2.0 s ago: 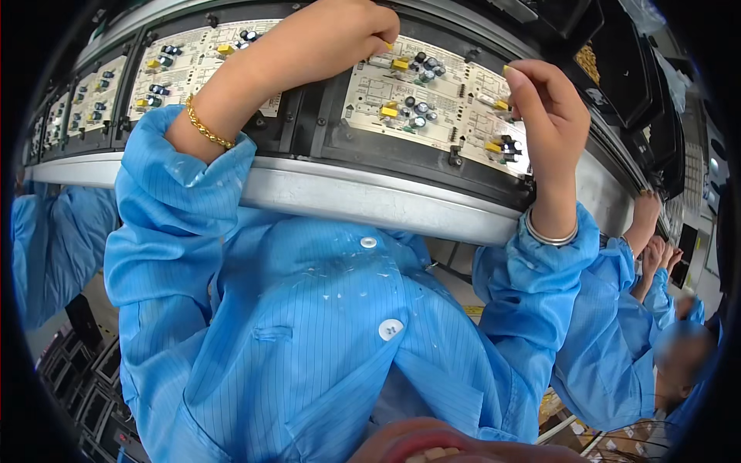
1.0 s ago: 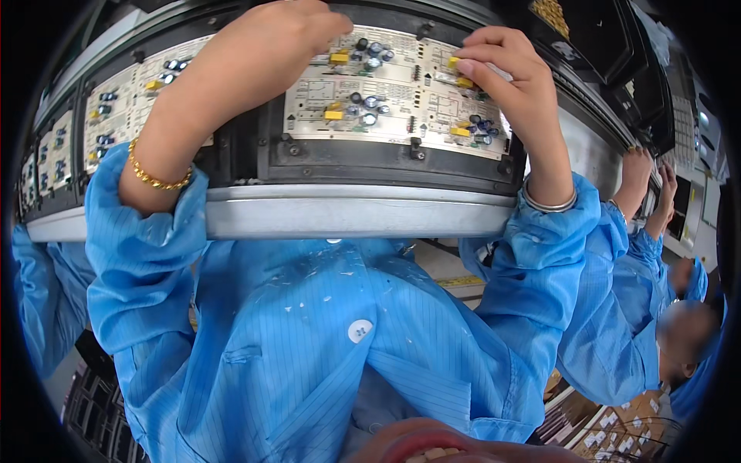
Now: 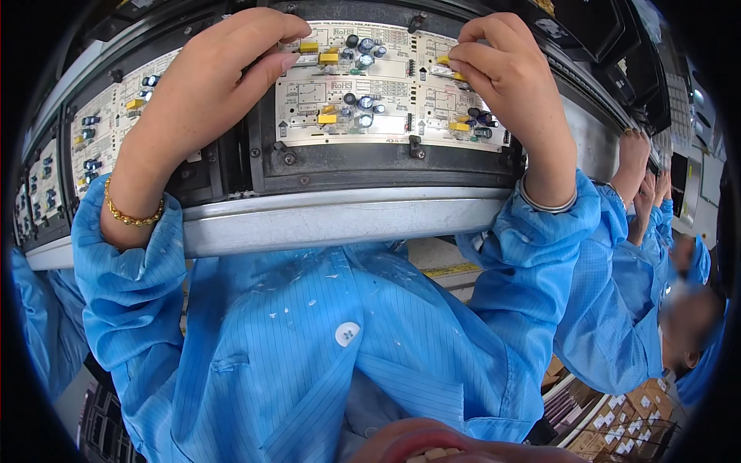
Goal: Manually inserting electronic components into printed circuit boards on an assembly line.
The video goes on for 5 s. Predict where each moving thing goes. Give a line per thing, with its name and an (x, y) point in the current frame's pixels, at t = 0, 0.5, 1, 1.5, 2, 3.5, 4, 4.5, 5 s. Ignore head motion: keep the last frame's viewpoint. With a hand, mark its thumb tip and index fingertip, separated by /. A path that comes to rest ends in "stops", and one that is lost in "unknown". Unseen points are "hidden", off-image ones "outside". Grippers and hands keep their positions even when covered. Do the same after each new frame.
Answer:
yellow box capacitor: hidden hidden hidden hidden hidden (289, 56) (287, 73) (289, 102) hidden
left hand: (278, 58)/(298, 31) outside unknown
right hand: (459, 63)/(460, 53) (469, 32)/(466, 18) (443, 35)/(441, 23) (434, 39)/(430, 27) (418, 43)/(424, 15) (455, 110)/(454, 96) (454, 108)/(451, 93) (457, 106)/(451, 92) (518, 77)/(516, 62)

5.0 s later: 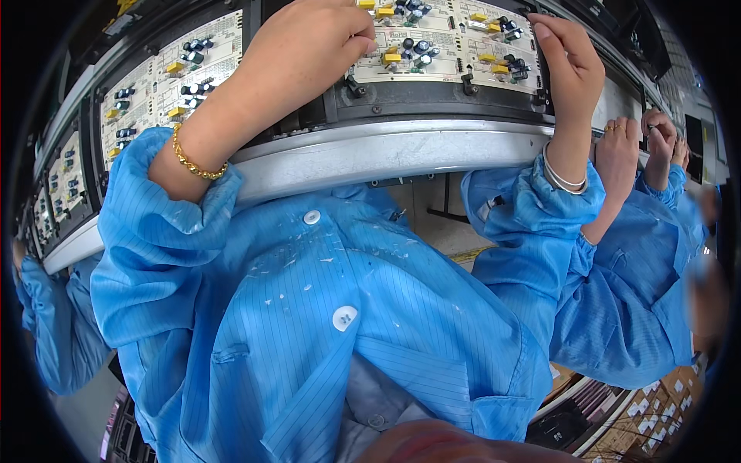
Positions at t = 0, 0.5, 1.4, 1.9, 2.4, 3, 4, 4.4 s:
left hand: (370, 44)/(360, 40) (378, 48)/(361, 48) (293, 69)/(301, 57) (263, 77)/(271, 64) unknown
right hand: (542, 28)/(537, 17) (543, 33)/(539, 26) (565, 23)/(559, 12) (568, 28)/(565, 16) (405, 171)/(411, 137) (333, 139)/(322, 122) (305, 171)/(293, 149) (294, 171)/(283, 148)

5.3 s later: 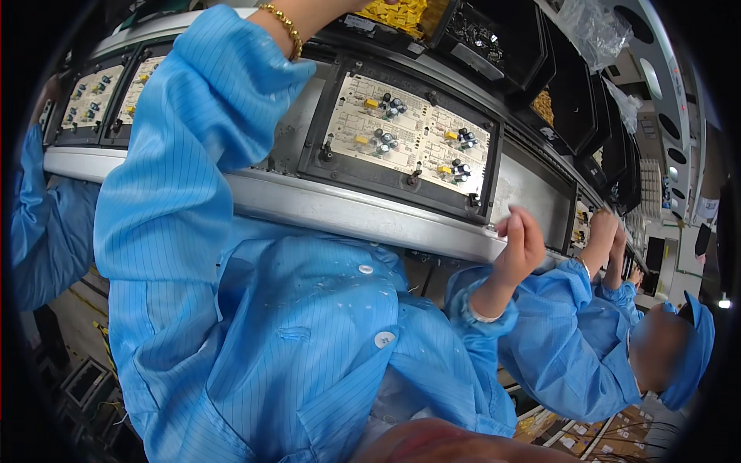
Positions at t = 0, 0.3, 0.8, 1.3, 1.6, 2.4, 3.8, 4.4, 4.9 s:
yellow box capacitor: hidden (465, 59) (396, 73) (360, 91) (366, 99) (368, 87) stops
yellow box capacitor: hidden hidden hidden hidden hidden (373, 124) (357, 124) stops
left hand: outside (473, 41)/(463, 52) (400, 42)/(395, 46) (359, 41)/(357, 44) (370, 53)/(367, 53) (367, 119)/(365, 118) (307, 110)/(323, 114) (320, 116)/(322, 121) (320, 111)/(319, 119)
right hand: (511, 214)/(508, 201) (476, 74)/(478, 60) (396, 76)/(397, 73) (372, 93)/(369, 86) (378, 100)/(377, 93) (443, 84)/(446, 80) (467, 72)/(463, 63) (398, 11)/(403, 9) (413, 12)/(416, 12)

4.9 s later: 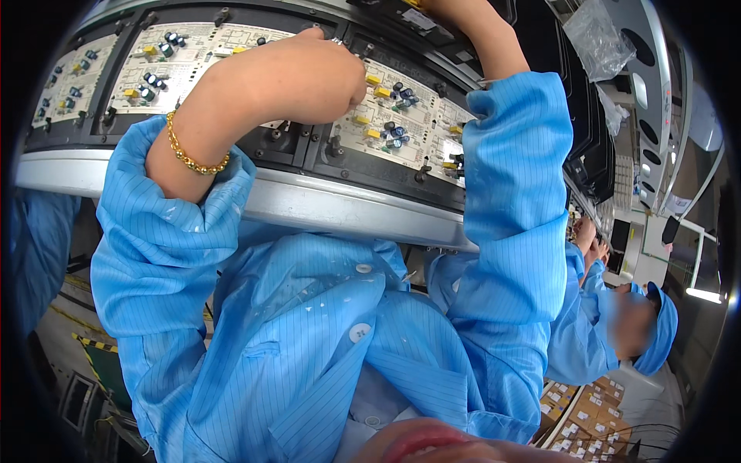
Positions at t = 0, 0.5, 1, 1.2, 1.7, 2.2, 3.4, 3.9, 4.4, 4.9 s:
yellow box capacitor: hidden hidden hidden (494, 103) (448, 106) (452, 109) stops
yellow box capacitor: hidden (487, 65) (486, 92) (486, 100) (446, 80) hidden hidden hidden hidden (448, 141)
left hand: (325, 101)/(323, 110) (497, 78)/(493, 63) (511, 113)/(496, 113) (500, 93)/(489, 102) (460, 92)/(453, 97) (464, 95)/(445, 97) (457, 138)/(446, 133) (461, 140)/(456, 137) (467, 143)/(459, 141) (456, 120)/(463, 117)
right hand: outside (491, 72)/(487, 59) (500, 115)/(499, 100) (501, 111)/(501, 96) (461, 105)/(461, 95) (466, 112)/(467, 106) (524, 102)/(515, 101) (515, 95)/(507, 93) (504, 92)/(498, 89) (533, 94)/(532, 98)

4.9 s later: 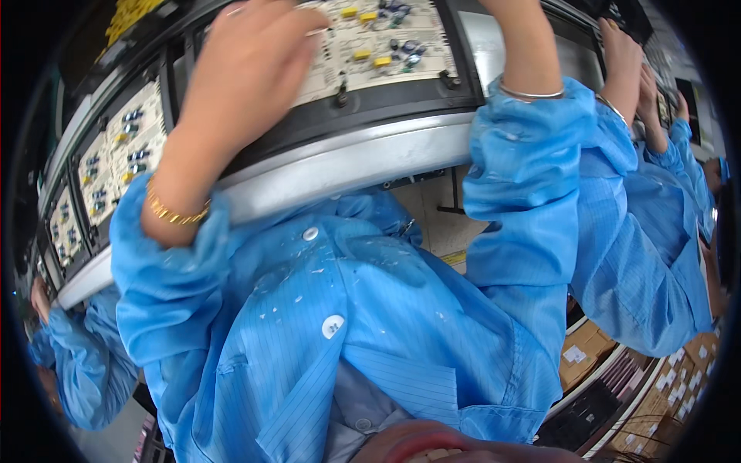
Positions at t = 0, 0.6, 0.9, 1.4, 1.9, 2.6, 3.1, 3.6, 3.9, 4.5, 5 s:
left hand: (308, 45)/(316, 34) (175, 121)/(195, 108) (181, 118)/(192, 111) (187, 122)/(193, 121) (197, 104)/(203, 108) outside outside (196, 0)/(204, 9) (203, 31)/(218, 28) (217, 44)/(215, 37) (220, 53)/(211, 55)

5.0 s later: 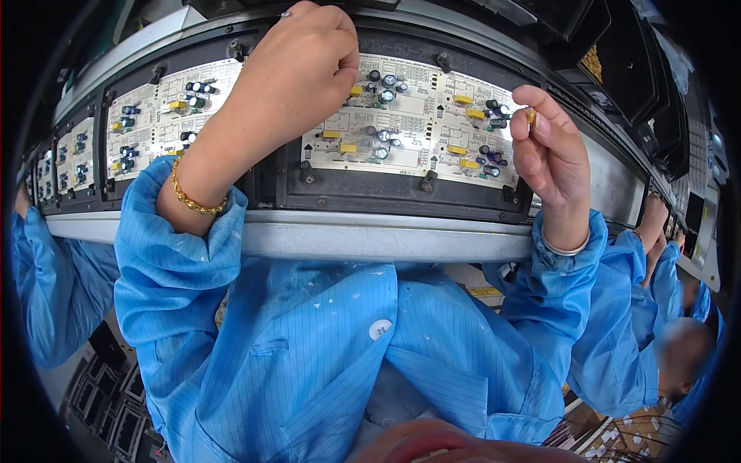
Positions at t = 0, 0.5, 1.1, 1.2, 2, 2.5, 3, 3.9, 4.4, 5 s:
left hand: (349, 70)/(341, 67) (357, 75)/(349, 74) (336, 68)/(335, 59) (332, 70)/(331, 60) (304, 78)/(304, 67) (348, 151)/(371, 141) (297, 162)/(317, 161) (273, 150)/(269, 140) (296, 144)/(287, 135) (300, 132)/(294, 127)
right hand: (545, 113)/(515, 92) (540, 113)/(517, 111) (488, 95)/(481, 85) (484, 100)/(477, 88) (485, 109)/(474, 94) (366, 164)/(334, 97) (525, 62)/outside outside (514, 94)/(505, 68) (484, 149)/(484, 140)

